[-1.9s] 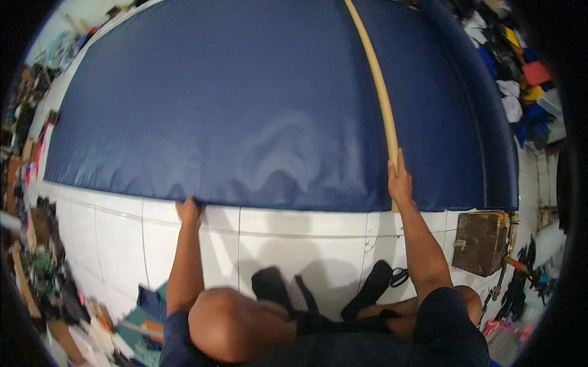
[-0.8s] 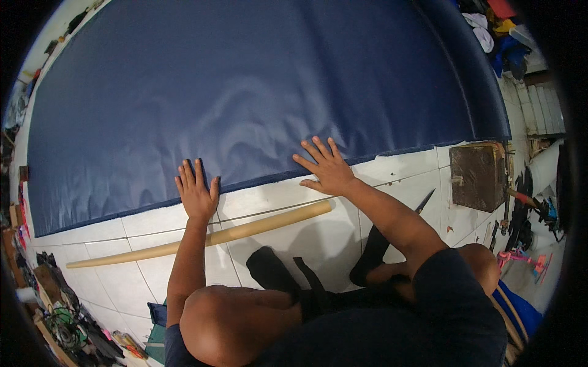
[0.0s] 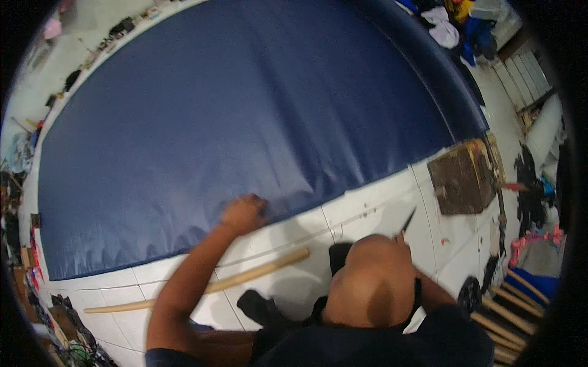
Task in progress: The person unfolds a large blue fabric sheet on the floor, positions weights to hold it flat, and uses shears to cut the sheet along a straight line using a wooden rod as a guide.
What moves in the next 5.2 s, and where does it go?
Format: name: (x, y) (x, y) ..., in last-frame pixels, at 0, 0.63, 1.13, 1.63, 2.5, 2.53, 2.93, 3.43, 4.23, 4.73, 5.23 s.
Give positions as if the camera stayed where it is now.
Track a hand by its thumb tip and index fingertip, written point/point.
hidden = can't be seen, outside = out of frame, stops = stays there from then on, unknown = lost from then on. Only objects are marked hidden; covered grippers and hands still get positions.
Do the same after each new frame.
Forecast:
black shears: (404, 228) (381, 231) (339, 229) (327, 227) (316, 196) (316, 195) (312, 174) (302, 146) (279, 83) (270, 67) (267, 62)
large blue fabric sheet: (248, 128) (248, 128) (278, 141) (279, 136) (272, 133) (272, 131) (268, 123) (268, 126) (264, 106) stops
left hand: (265, 220)/(263, 203) (307, 217)/(309, 206) (308, 214)/(309, 203) (309, 215)/(311, 205) (304, 225)/(308, 206) (305, 226)/(309, 207) (306, 229)/(308, 209) (305, 231)/(308, 210) (309, 237)/(310, 216) (315, 232)/(312, 213) (273, 112)/(251, 100)
right hand: (384, 242)/(395, 242) (379, 278)/(387, 277) (363, 306)/(366, 306) (331, 268)/(337, 274) (313, 218)/(317, 228) (314, 218)/(318, 228) (302, 193)/(309, 208) (292, 165)/(300, 183) (269, 100)/(277, 118) (256, 80)/(266, 94) (260, 82)/(266, 97)

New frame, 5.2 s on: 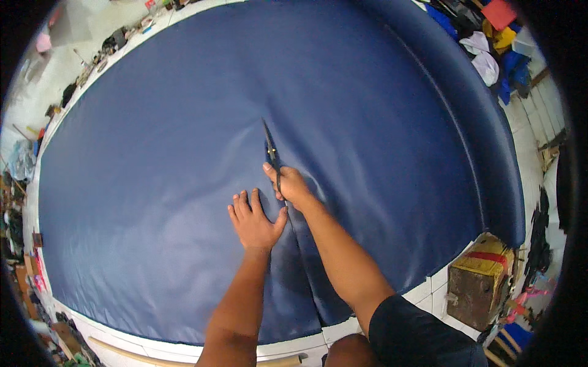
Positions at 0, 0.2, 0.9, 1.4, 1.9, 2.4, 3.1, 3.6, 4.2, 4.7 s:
black shears: (273, 153) (255, 110) (245, 69) (225, 9) (231, 3) (225, 0) outside outside outside (362, 119)
left hand: (282, 210)/(253, 192) (285, 213)/(256, 194) (288, 225)/(257, 207) (289, 230)/(259, 210) (259, 172)/(241, 170) (230, 79)/(214, 73) (234, 86)/(218, 80) (234, 88)/(218, 81) (235, 86)/(219, 80) (232, 80)/(215, 74)
right hand: (265, 165)/(273, 186) (270, 169)/(279, 190) (262, 150)/(272, 164) (244, 92)/(254, 108) (241, 72)/(250, 87) (241, 73)/(249, 86) (231, 41)/(239, 52) (225, 23)/(232, 33) (236, 19)/(241, 27) (355, 154)/(375, 148)

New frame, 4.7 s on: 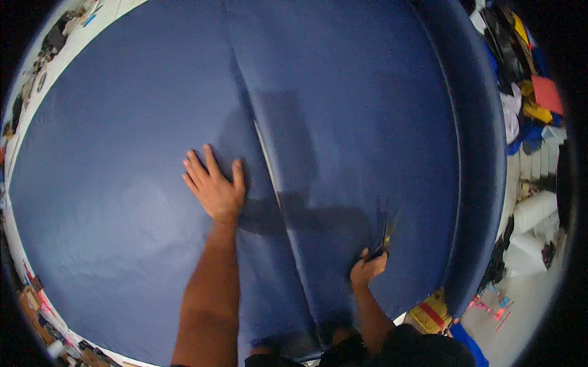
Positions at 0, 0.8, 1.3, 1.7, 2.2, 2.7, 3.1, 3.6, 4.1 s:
black shears: (386, 239) (399, 347) (378, 357) (368, 361) outside outside hidden hidden hidden
large blue fabric sheet: (377, 161) (377, 161) (377, 161) (377, 161) (398, 179) (415, 145) (467, 200) (444, 158) (383, 68)
left hand: (237, 162)/(205, 146) (226, 353)/(216, 348) (253, 358)/(246, 353) outside outside outside unknown
right hand: (366, 251)/(385, 248) (377, 303)/(387, 293) (350, 332)/(354, 326) (354, 336)/(355, 334) (334, 326)/(338, 318) (470, 328)/(457, 317) outside unknown

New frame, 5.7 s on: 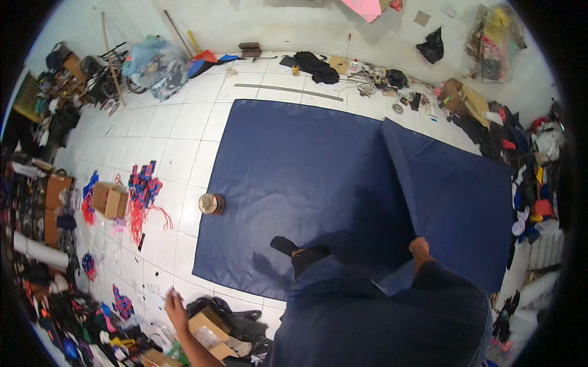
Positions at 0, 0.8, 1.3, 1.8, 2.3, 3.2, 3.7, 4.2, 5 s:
large blue fabric sheet: (450, 206) (274, 177) (198, 155) (158, 155) (178, 186) (232, 201) (272, 207) (262, 209) (237, 219)
round red can weight: (211, 204) (211, 204) (211, 204) (211, 204) (211, 204) (211, 204) (211, 203) (200, 200) (183, 197)
left hand: (177, 299)/(175, 294) (97, 235)/(97, 234) (117, 187)/(117, 189) (135, 126)/(138, 124) (153, 141)/(157, 142) (236, 148)/(235, 151) (235, 151)/(234, 153) (233, 157)/(231, 158) (233, 155)/(230, 152)
right hand: (414, 243)/(417, 243) (254, 234)/(260, 236) (197, 226)/(201, 229) (165, 215)/(170, 217) (180, 241)/(186, 243) (208, 257)/(215, 259) (204, 203)/(209, 210) (194, 197)/(197, 200) (210, 245)/(213, 252)

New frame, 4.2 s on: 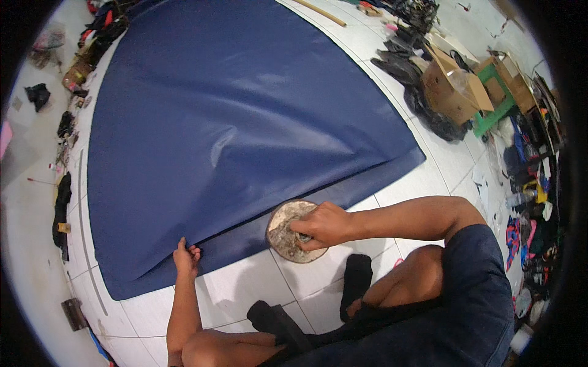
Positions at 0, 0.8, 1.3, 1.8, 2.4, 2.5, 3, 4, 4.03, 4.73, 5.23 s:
large blue fabric sheet: (234, 119) (257, 123) (267, 121) (268, 123) (251, 158) (254, 161) (238, 162) (193, 168) (193, 170) (192, 163) (191, 159)
round red can weight: (297, 231) (323, 280) stops
left hand: (181, 238)/(188, 245) (189, 251)/(187, 260) (186, 262)/(184, 272) (188, 265)/(186, 277) (193, 263)/(193, 275) (196, 262)/(195, 275) (196, 261)/(200, 271) (136, 290)/(124, 296) (135, 290)/(122, 295) (137, 283)/(120, 281) (123, 287)/(112, 291)
right hand: (301, 245)/(301, 230) (361, 165)/(367, 155) (396, 163)/(408, 154) (401, 162)/(414, 155) (373, 172)/(374, 160) (346, 200)/(339, 185) (339, 214)/(328, 206) (348, 216)/(336, 204) (348, 215)/(337, 204) (346, 213)/(336, 201) (335, 221)/(322, 206)

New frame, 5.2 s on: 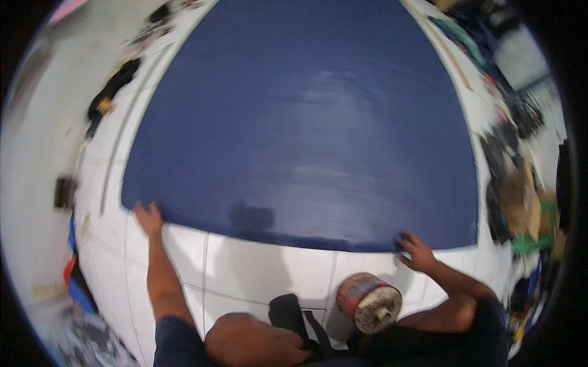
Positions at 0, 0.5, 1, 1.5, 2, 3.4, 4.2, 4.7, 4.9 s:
large blue fabric sheet: (308, 124) (390, 129) stops
round red can weight: (369, 303) (369, 303) (372, 304) (409, 255) (403, 229) hidden hidden hidden hidden
left hand: (153, 202)/(137, 200) (276, 241)/(280, 224) (279, 239)/(277, 221) (277, 242)/(278, 225) (280, 256)/(281, 236) outside (439, 10)/(435, 15) outside outside/(446, 1)
right hand: (401, 258)/(399, 239) (397, 254)/(395, 242) (366, 322)/(362, 305) (406, 265)/(412, 253) (405, 244)/(408, 227) (551, 242)/(548, 256) (522, 54)/(521, 58) (508, 53)/(510, 57) (508, 45)/(508, 47)

